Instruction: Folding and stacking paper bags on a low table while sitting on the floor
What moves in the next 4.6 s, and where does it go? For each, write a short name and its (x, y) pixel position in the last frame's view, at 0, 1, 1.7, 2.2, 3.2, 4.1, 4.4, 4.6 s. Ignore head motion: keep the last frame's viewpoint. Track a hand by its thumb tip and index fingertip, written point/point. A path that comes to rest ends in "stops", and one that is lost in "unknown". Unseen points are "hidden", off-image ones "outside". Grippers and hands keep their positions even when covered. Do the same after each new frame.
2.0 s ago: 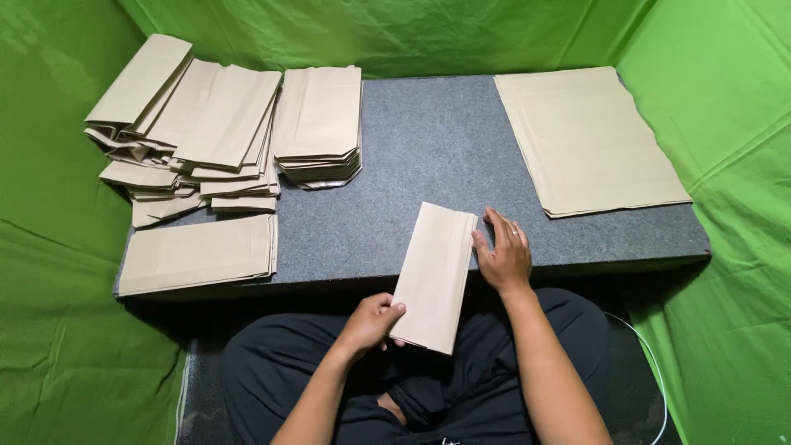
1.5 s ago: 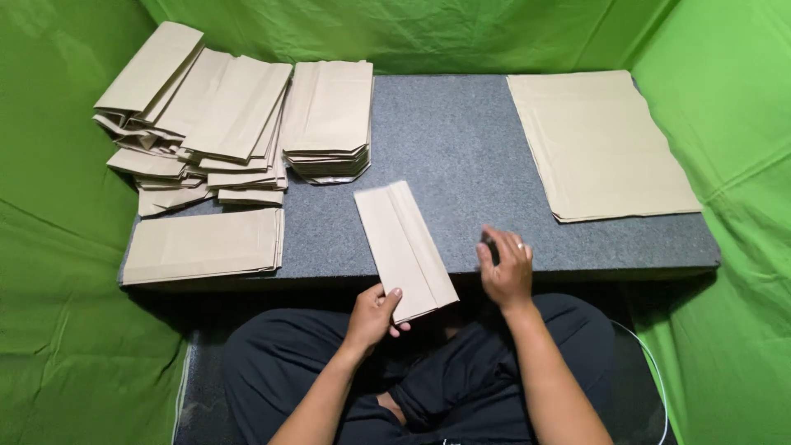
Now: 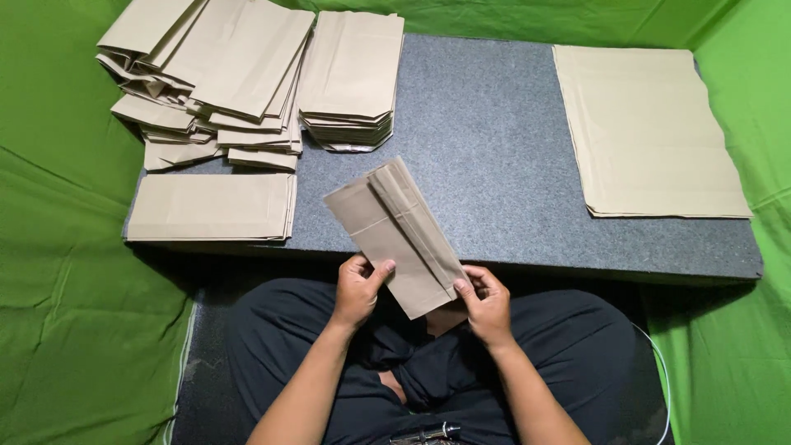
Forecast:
folded brown paper bag: (398, 237) (411, 240) (471, 233) (472, 218) (437, 229) (416, 243) (405, 251) (402, 252)
left hand: (395, 261)/(389, 267) (388, 259)/(384, 265) (421, 288)/(408, 289) (425, 290)/(414, 295) (425, 290)/(418, 290) (409, 271)/(404, 273) (402, 263)/(395, 271) (392, 256)/(385, 263)
right hand: (454, 280)/(458, 268) (447, 284)/(449, 278) (468, 273)/(475, 268) (468, 272)/(474, 267) (459, 278)/(464, 274) (446, 286)/(450, 283) (442, 292)/(446, 288) (441, 293)/(443, 289)

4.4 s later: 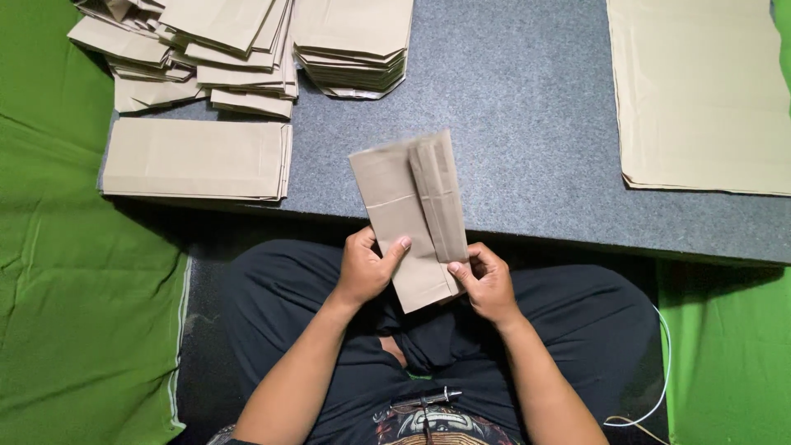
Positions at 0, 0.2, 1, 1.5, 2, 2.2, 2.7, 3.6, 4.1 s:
folded brown paper bag: (413, 220) (409, 221) (404, 249) (452, 209) (464, 192) (460, 185) (475, 196) (453, 181) (454, 180)
left hand: (409, 235)/(401, 244) (398, 227)/(389, 235) (362, 232)/(359, 232) (383, 233)/(371, 204) (411, 238)/(412, 240) (409, 237)/(408, 245) (432, 258)/(433, 265) (423, 241)/(425, 261) (425, 242)/(426, 262)
right hand: (450, 264)/(455, 260) (449, 265)/(452, 261) (442, 274)/(440, 268) (449, 266)/(454, 253) (454, 254)/(466, 239) (457, 260)/(472, 242) (466, 252)/(470, 251) (463, 227)/(471, 183) (425, 247)/(421, 201)

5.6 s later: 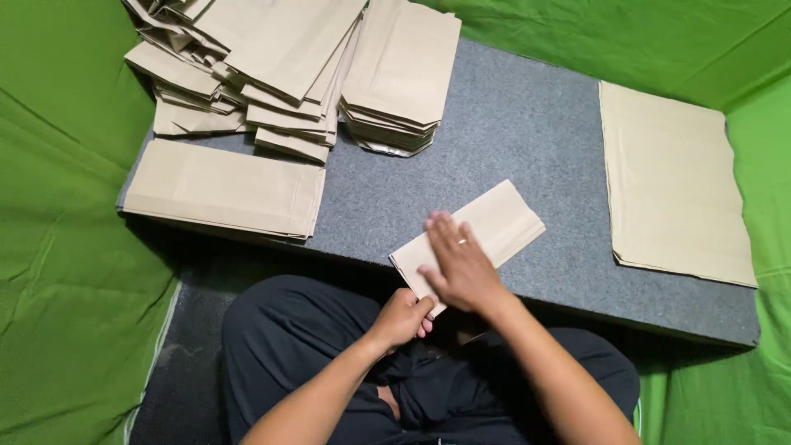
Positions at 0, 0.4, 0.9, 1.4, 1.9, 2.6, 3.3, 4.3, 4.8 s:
folded brown paper bag: (467, 246) (465, 246) (463, 234) (471, 254) (470, 251) (469, 231) (465, 230) stops
left hand: (435, 303)/(434, 320) (436, 295)/(433, 304) (399, 260)/(415, 226) (415, 309)/(432, 249) (416, 296)/(445, 257) (431, 289)/(424, 241) (423, 273)/(406, 227) (488, 238)/(471, 199) (441, 237)/(416, 202)
right hand: (416, 270)/(425, 221) (508, 213)/(528, 187) (539, 241)/(570, 215) (438, 273)/(455, 230) (487, 223)/(512, 196) (413, 274)/(421, 227) (468, 232)/(491, 198) (485, 220)/(509, 189) (486, 221)/(509, 189)

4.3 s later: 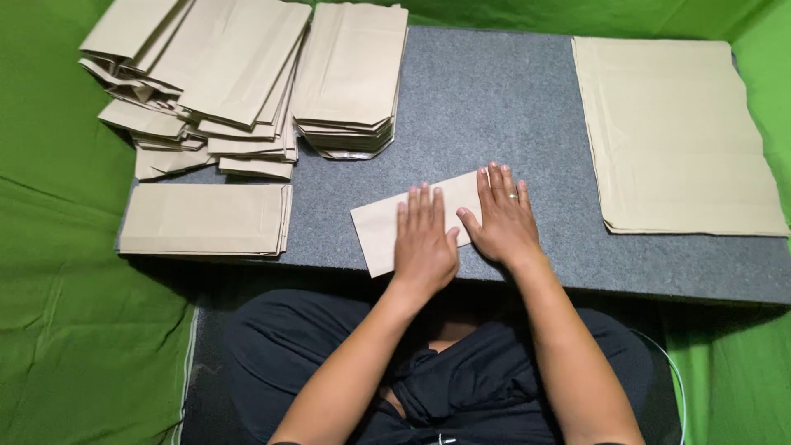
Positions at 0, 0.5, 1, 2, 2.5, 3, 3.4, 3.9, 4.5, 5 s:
folded brown paper bag: (435, 221) (432, 221) (432, 221) (451, 204) (452, 205) (452, 205) (452, 205) (452, 205) (455, 227) (468, 243)
left hand: (458, 229)/(437, 191) (411, 235)/(384, 204) (388, 248)/(360, 214) (404, 245)/(390, 199) (468, 283)/(430, 239) (431, 284)/(394, 245) (424, 285)/(395, 243) (416, 278)/(391, 233) (446, 247)/(416, 202) (451, 268)/(418, 213)
right hand: (457, 211)/(481, 174) (458, 212)/(481, 174) (492, 211)/(524, 177) (506, 226)/(533, 175) (507, 226)/(531, 179) (473, 239)/(481, 201) (446, 282)/(440, 240) (528, 260)/(531, 222) (510, 246)/(529, 208) (469, 242)/(488, 209)

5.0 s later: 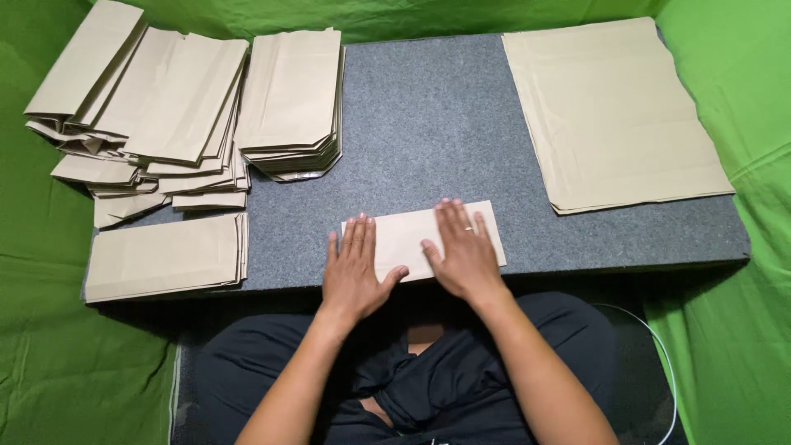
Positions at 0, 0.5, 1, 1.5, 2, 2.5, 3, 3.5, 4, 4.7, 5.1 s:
folded brown paper bag: (421, 244) (425, 258) (386, 226) (387, 223) (400, 244) (400, 246) (402, 248) (392, 252) (156, 263) (163, 257) (159, 258)
left hand: (407, 271)/(371, 222) (358, 300)/(361, 253) (321, 257)/(327, 260) (385, 249)/(348, 207) (395, 273)/(368, 225) (379, 260)/(357, 219) (362, 262)/(336, 229) (335, 284)/(333, 268) (206, 291)/(210, 281) (219, 276)/(234, 295) (253, 252)/(196, 234)
right hand: (420, 243)/(436, 209) (509, 215)/(515, 185) (540, 210)/(531, 181) (508, 213)/(498, 191) (418, 247)/(417, 220) (409, 248)/(435, 206) (453, 225)/(480, 191) (459, 224)/(477, 191) (456, 229)/(468, 199) (454, 231)/(465, 204) (450, 235)/(463, 205)

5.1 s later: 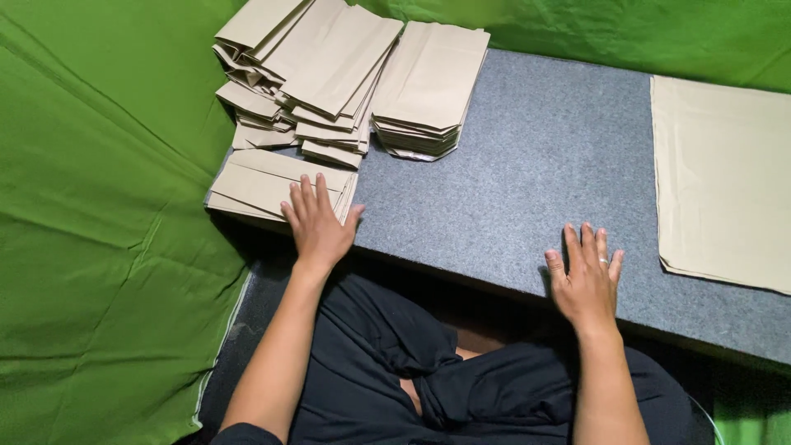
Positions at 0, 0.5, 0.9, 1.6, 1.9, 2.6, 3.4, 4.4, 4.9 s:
folded brown paper bag: (342, 61) (342, 61) (342, 62) (438, 138) (462, 200) (486, 223) (484, 217) (479, 224) (478, 226)
left hand: (360, 208)/(319, 177) (345, 160)/(325, 129) (338, 128)/(330, 108) (360, 150)/(371, 152) (387, 215)/(391, 221) (481, 254)/(467, 211) (479, 258)/(463, 211) (472, 269)/(433, 218) (512, 274)/(488, 214)
right hand: (548, 252)/(567, 229) (544, 252)/(564, 230) (544, 252)/(562, 232) (545, 250)/(564, 230) (546, 248)/(571, 223) (524, 262)/(535, 234) (472, 259)/(483, 225) (510, 216)/(533, 183) (509, 217)/(530, 183)

